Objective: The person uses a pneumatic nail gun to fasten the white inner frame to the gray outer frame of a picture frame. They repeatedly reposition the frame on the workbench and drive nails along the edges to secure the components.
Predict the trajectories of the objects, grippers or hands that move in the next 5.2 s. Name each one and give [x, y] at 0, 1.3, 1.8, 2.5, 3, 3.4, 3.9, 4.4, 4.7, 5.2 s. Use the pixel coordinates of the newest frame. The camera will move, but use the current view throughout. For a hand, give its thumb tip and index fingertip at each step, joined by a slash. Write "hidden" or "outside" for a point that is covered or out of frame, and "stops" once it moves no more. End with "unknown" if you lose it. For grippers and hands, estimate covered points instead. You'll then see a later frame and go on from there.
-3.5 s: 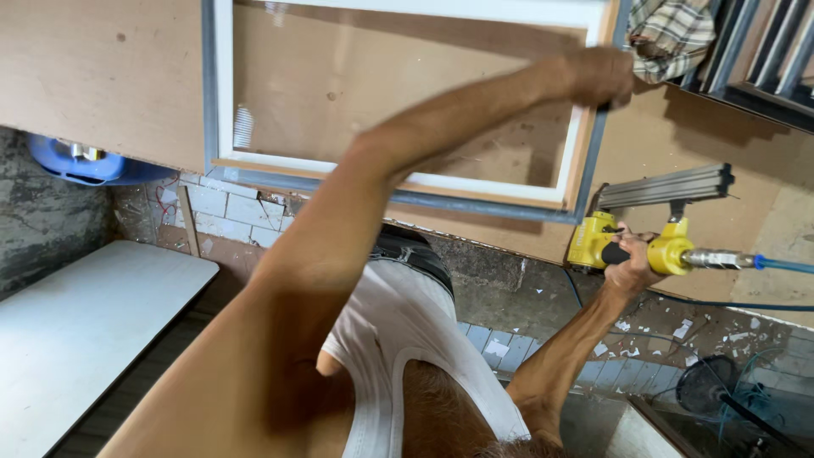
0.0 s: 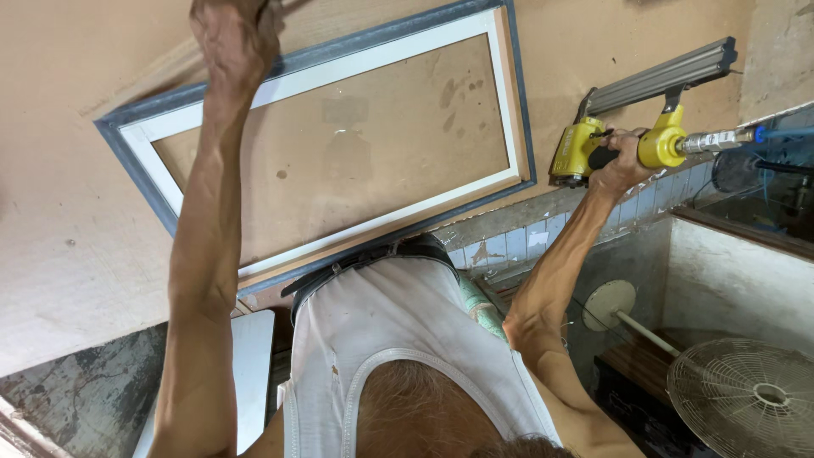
yellow pneumatic nail gun: [626, 131] [618, 140] [606, 152] [629, 138] [631, 123] [646, 108] [517, 92] [521, 97] [501, 105] [432, 111]
thin wooden strip: [203, 48] [294, 82] [297, 76] [301, 70] [339, 52] [344, 54] [289, 88] [295, 94] [293, 93] [320, 75]
left hand: [268, 11]/[267, 3] [396, 68]/[388, 35] unknown
right hand: [624, 138]/[641, 134] [618, 145]/[635, 138] [605, 157]/[619, 153] [633, 141]/[652, 132] [651, 127]/[669, 112] [652, 125]/[669, 107] [521, 103]/[533, 92] [523, 107]/[536, 100] [503, 122]/[512, 118] [431, 126]/[439, 119]

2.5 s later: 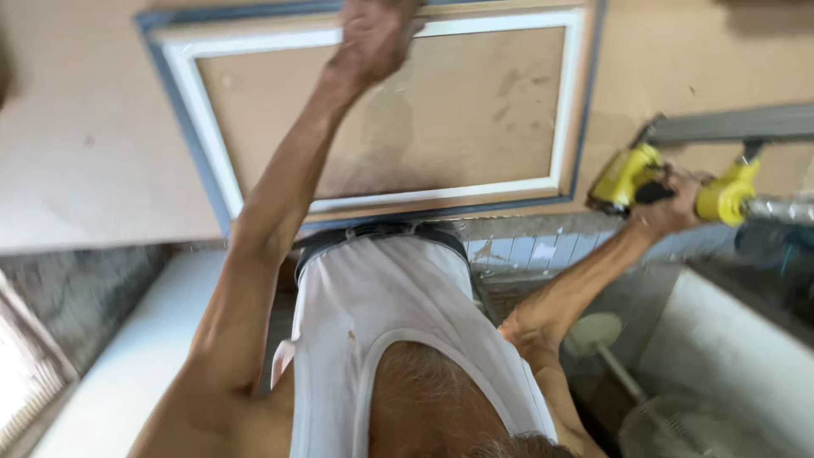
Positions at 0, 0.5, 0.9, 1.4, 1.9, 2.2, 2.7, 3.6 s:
yellow pneumatic nail gun: [680, 176] [688, 160] [711, 149] [583, 99] [585, 106] [563, 109] [490, 98] [372, 98]
thin wooden strip: [362, 19] [407, 9] [411, 13] [345, 35] [349, 43] [347, 42] [381, 29] [420, 9]
left hand: [416, 33]/[411, 14] [423, 6]/outside [422, 15]/outside [427, 31]/[425, 35] [427, 40]/[424, 44] [425, 38]/[428, 38] [385, 33]/[393, 34] [286, 35]/[298, 19]
right hand: [683, 180]/[707, 175] [709, 170]/[733, 160] [712, 169]/[736, 155] [583, 112]/[600, 104] [585, 117]/[601, 113] [559, 128]/[570, 126] [485, 114]/[495, 108] [372, 114]/[383, 99]

